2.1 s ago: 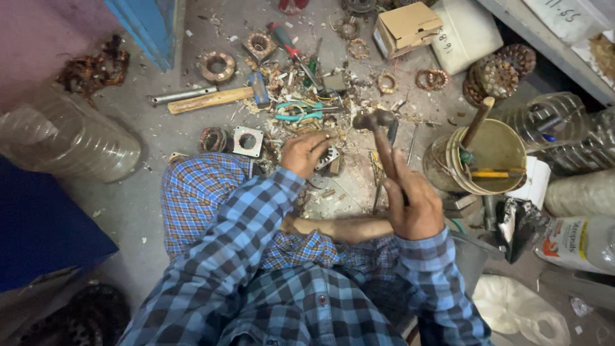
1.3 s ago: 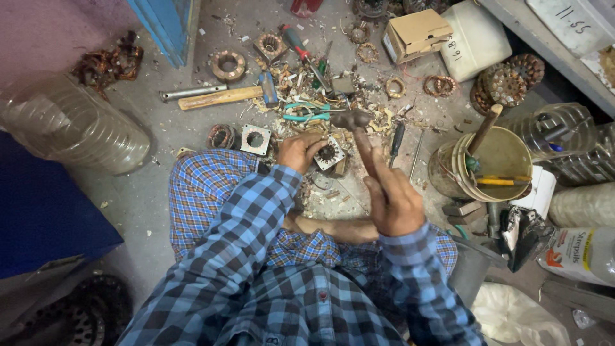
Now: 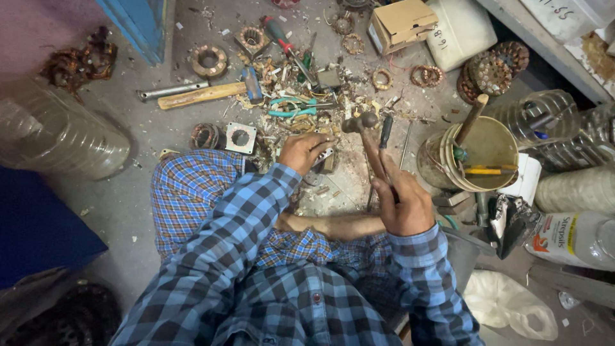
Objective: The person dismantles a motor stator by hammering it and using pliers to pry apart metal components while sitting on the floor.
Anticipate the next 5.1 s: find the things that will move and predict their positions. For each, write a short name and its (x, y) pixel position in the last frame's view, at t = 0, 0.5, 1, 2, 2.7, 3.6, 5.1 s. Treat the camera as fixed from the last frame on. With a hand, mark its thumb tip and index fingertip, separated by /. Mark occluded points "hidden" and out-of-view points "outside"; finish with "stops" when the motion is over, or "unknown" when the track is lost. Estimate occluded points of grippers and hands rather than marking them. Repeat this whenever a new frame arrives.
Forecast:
ball-peen hammer with brown wooden handle: (373, 156) (361, 151) (370, 154) (338, 153) (363, 166) (373, 188) (373, 188)
thin metal punch: (329, 141) (327, 141) (315, 133) hidden (277, 131) hidden (251, 197)
square slotted steel stator core: (324, 155) (324, 155) (324, 155) (324, 155) (324, 155) (303, 173) (305, 196)
left hand: (329, 146)/(330, 139) (330, 147)/(328, 142) (316, 138)/(316, 130) (310, 140)/(307, 134) (288, 134)/(282, 131) (298, 201)/(288, 176) (277, 210)/(285, 196)
right hand: (377, 182)/(386, 153) (366, 181)/(372, 153) (373, 184)/(382, 155) (342, 177)/(345, 150) (343, 174)/(349, 150) (288, 177)/(318, 139) (290, 228)/(298, 160)

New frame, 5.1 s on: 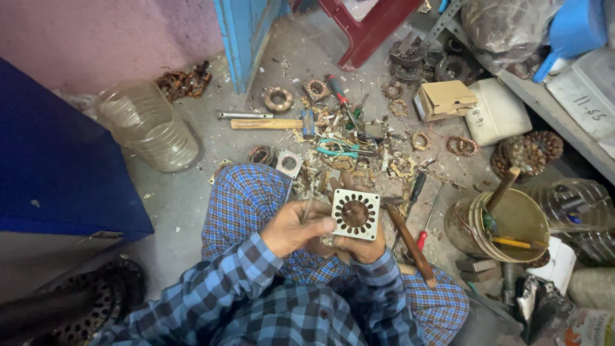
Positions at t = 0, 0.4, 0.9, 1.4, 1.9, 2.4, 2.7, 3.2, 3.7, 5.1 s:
thin metal punch: (307, 209) (290, 204) hidden outside (118, 193) (169, 184) (247, 194) (305, 177) (345, 166) hidden
square slotted steel stator core: (356, 214) (336, 210) hidden (98, 200) (141, 183) (152, 195) stops
square stator with copper windings: (328, 179) (328, 179) (328, 179) (328, 179) (328, 179) (328, 179) (324, 183) (398, 225) (375, 239) (367, 227)
copper winding ring with white insulation: hidden hidden hidden hidden (337, 190) (337, 190) (341, 192) (347, 195) (358, 163) (432, 144)
left hand: (329, 223)/(335, 215) (317, 222)/(323, 208) unknown
right hand: (336, 241)/(352, 187) (320, 239)/(342, 187) (296, 210)/(304, 174) (315, 212)/(315, 189) (338, 237)/(342, 216) (327, 200)/(339, 173) (321, 198)/(328, 164) (387, 229)/(408, 205) (399, 236)/(390, 225) (350, 234)/(375, 209)

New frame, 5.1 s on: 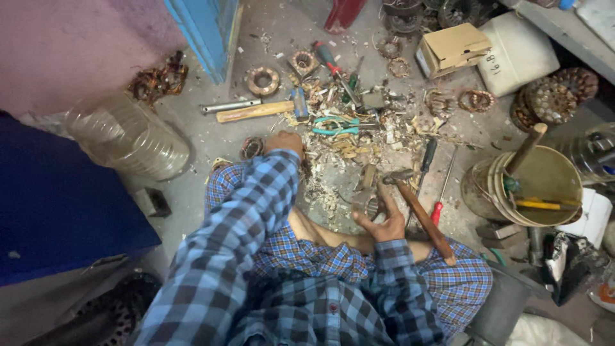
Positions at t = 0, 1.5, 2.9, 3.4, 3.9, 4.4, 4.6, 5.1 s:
ball-peen hammer with brown wooden handle: (420, 214) (420, 214) (420, 214) (420, 214) (420, 214) (410, 206) (413, 201) (447, 189)
thin metal punch: hidden hidden hidden hidden (328, 154) (328, 140) (333, 142) (352, 159)
square stator with copper windings: (373, 205) (381, 204) (363, 186) (340, 169) (351, 177) stops
square silver stator with round bore: hidden (324, 159) (328, 171) (328, 169) (329, 175) (329, 175) hidden hidden
left hand: (287, 142)/(285, 141) (321, 165)/(328, 142) (325, 163)/(317, 155) (330, 162)/(323, 154) (338, 164)/(329, 153) (330, 146)/(334, 135) (340, 153)/(343, 137) (352, 167)/(360, 160)
right hand: (354, 217)/(379, 186) (359, 212)/(382, 190) (344, 196)/(372, 165) (332, 183)/(357, 153) (362, 200)/(386, 170) (407, 208)/(409, 196) (413, 207)/(418, 194) (433, 206)/(445, 190)

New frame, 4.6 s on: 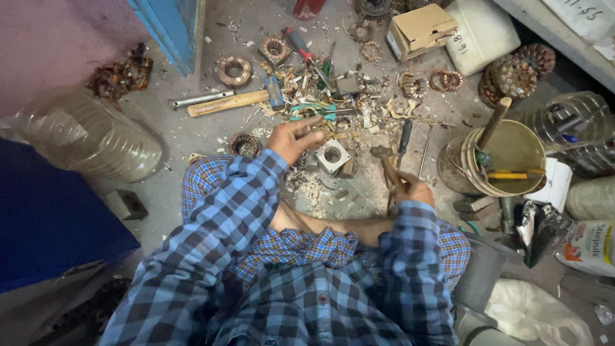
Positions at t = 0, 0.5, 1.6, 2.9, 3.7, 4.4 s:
ball-peen hammer with brown wooden handle: (394, 180) (425, 165) (392, 168) (386, 167) (393, 173) (373, 179)
thin metal punch: (311, 127) (332, 143) (331, 143) (340, 142) (355, 150) hidden
left hand: (318, 137)/(321, 121) (332, 151)/(339, 143) (332, 151)/(338, 143) (341, 153)/(347, 144) (354, 159)/(360, 150) (356, 161)/(358, 155)
right hand: (394, 186)/(398, 172) (413, 183)/(424, 166) (386, 191)/(407, 163) (386, 189)/(399, 163) (394, 197)/(407, 171) (385, 201)/(387, 172)

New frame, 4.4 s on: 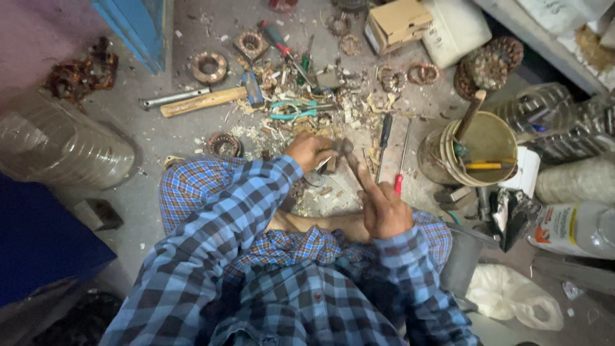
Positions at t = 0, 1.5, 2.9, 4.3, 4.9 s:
ball-peen hammer with brown wooden handle: (358, 171) (382, 156) (365, 166) (346, 152) (343, 159)
thin metal punch: hidden (337, 141) (310, 136) (310, 136) (321, 135)
left hand: (340, 153)/(342, 148) (339, 147)/(343, 140) (313, 142)/(312, 136) stops
right hand: (370, 193)/(371, 164) (383, 182)/(394, 154) (366, 188)/(377, 159) (345, 179)/(348, 148) (347, 182)/(350, 152)

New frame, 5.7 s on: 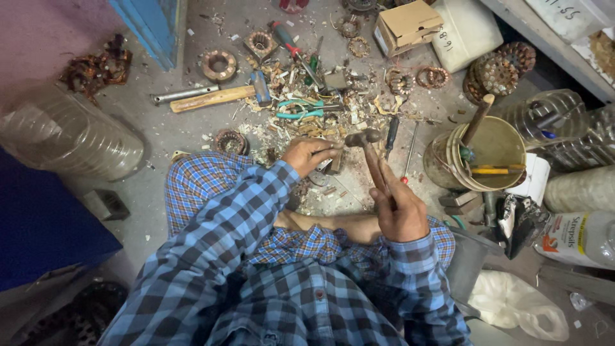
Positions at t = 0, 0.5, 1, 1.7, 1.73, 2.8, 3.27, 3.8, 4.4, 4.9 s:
ball-peen hammer with brown wooden handle: (374, 169) (368, 172) (378, 171) (375, 190) (375, 190) (376, 154) (383, 131) (382, 171) (409, 216) (409, 216)
thin metal punch: (334, 147) (334, 153) (336, 153) (324, 127) (325, 125) (328, 133) hidden hidden hidden hidden
square stator with copper windings: (325, 161) (325, 161) (325, 161) (325, 161) (325, 161) (325, 161) (325, 161) (325, 161) (313, 149) (312, 145)
left hand: (334, 154)/(338, 147) (334, 161)/(338, 154) (336, 163)/(339, 157) (324, 135)/(328, 127) (325, 134)/(328, 126) (329, 135)/(325, 131) (330, 138)/(328, 130) (312, 124)/(314, 115) (290, 139)/(286, 138) (291, 139)/(288, 139)
right hand: (374, 192)/(386, 161) (370, 197)/(379, 168) (373, 198)/(381, 172) (376, 206)/(381, 182) (375, 206)/(380, 182) (380, 178)/(388, 149) (380, 160)/(386, 131) (386, 189)/(385, 166) (333, 165)/(321, 139) (305, 163)/(319, 130)

